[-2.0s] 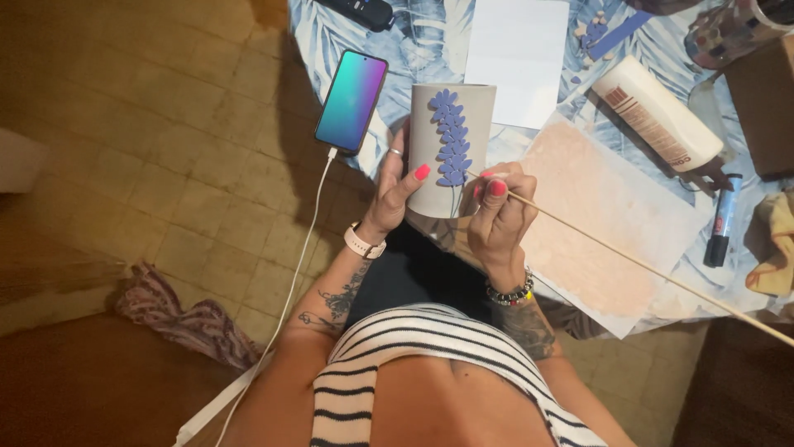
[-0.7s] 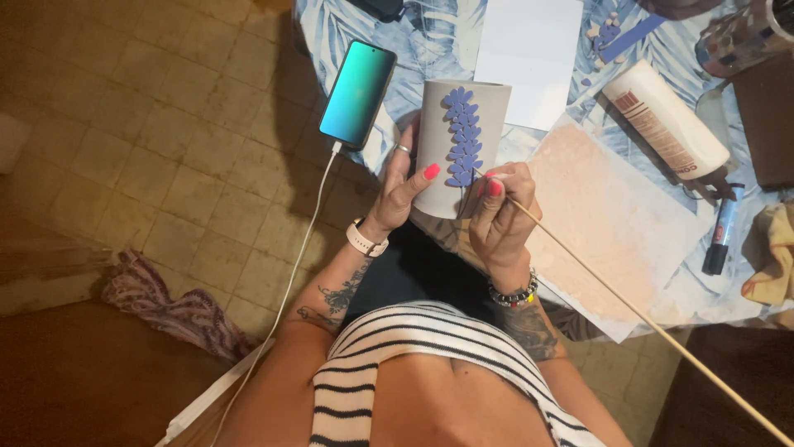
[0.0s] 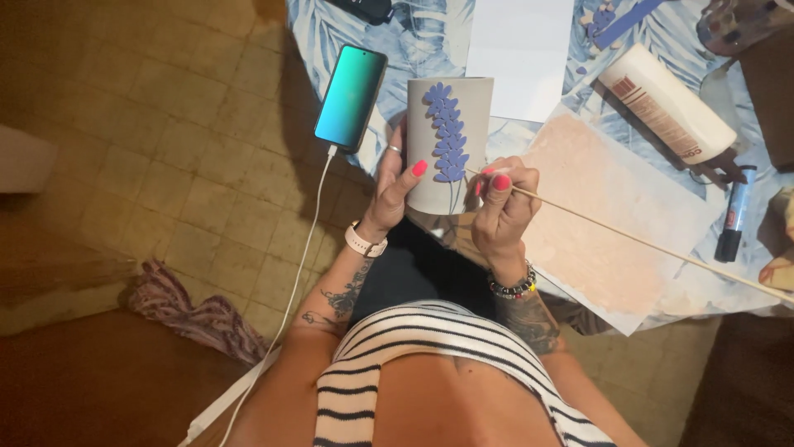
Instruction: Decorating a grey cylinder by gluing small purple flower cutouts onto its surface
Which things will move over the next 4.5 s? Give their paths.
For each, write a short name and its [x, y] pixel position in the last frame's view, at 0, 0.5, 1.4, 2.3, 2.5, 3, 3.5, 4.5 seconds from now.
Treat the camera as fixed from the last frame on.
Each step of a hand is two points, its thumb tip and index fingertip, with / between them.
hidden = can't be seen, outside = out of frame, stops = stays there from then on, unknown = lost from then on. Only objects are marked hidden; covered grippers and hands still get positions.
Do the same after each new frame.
long wooden skewer: [639, 238] [629, 273] [626, 308] [606, 323] [600, 321] [594, 322] [592, 322] [609, 314]
right hand: [500, 177]/[488, 178] [487, 190]/[479, 192] [477, 191]/[471, 193] [468, 209]/[465, 200] [464, 207]/[461, 198] [465, 207]/[462, 198] [464, 207]/[460, 199] [471, 204]/[466, 195]

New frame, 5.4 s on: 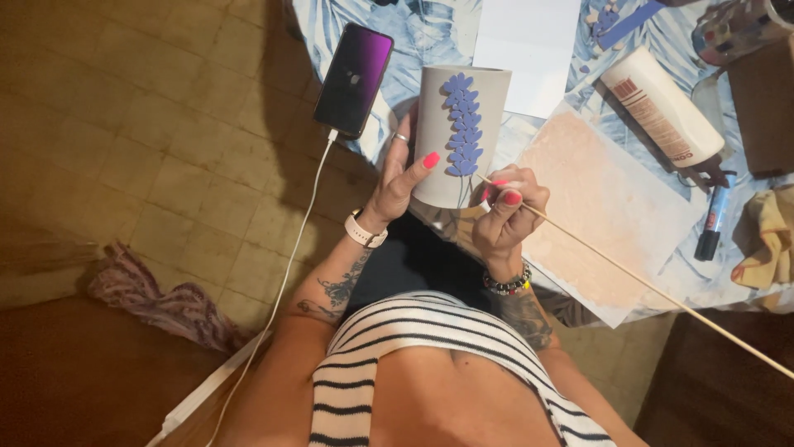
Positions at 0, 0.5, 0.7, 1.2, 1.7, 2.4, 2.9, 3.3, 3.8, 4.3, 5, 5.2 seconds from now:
long wooden skewer: [639, 278] [641, 284] [639, 290] [639, 296] [631, 315] [640, 285] [638, 285] [654, 242] [651, 243] [650, 244] [629, 282] [592, 289]
right hand: [511, 196]/[496, 188] [513, 189]/[501, 183] [509, 190]/[497, 182] [505, 191]/[494, 183] [497, 189]/[491, 185] [512, 184]/[499, 179] [511, 183]/[497, 178] [547, 181]/[524, 176] [531, 171]/[513, 165] [529, 169]/[510, 161] [492, 170]/[483, 164] [475, 175]/[471, 166]

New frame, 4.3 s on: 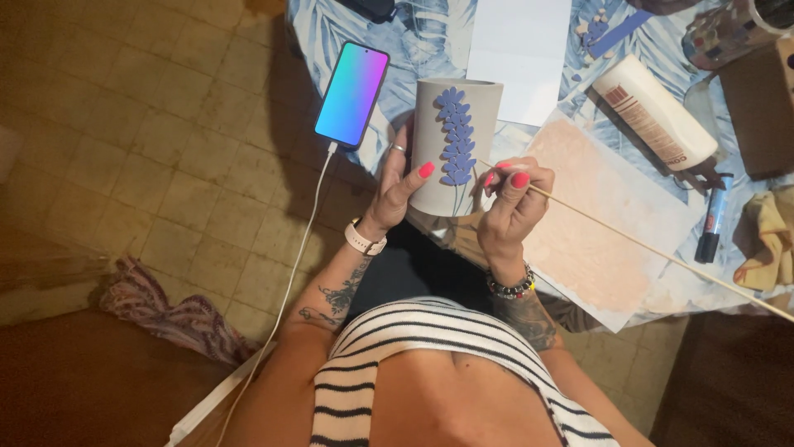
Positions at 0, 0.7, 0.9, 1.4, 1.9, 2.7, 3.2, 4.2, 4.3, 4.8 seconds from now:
long wooden skewer: [644, 245] [622, 282] [586, 289] [564, 290] [554, 289] [615, 270] [619, 271] [615, 270] stops
right hand: [523, 175]/[505, 168] [486, 176]/[478, 171] [469, 182]/[466, 173] [461, 190]/[458, 176] [459, 190]/[456, 176] [497, 180]/[487, 173] stops

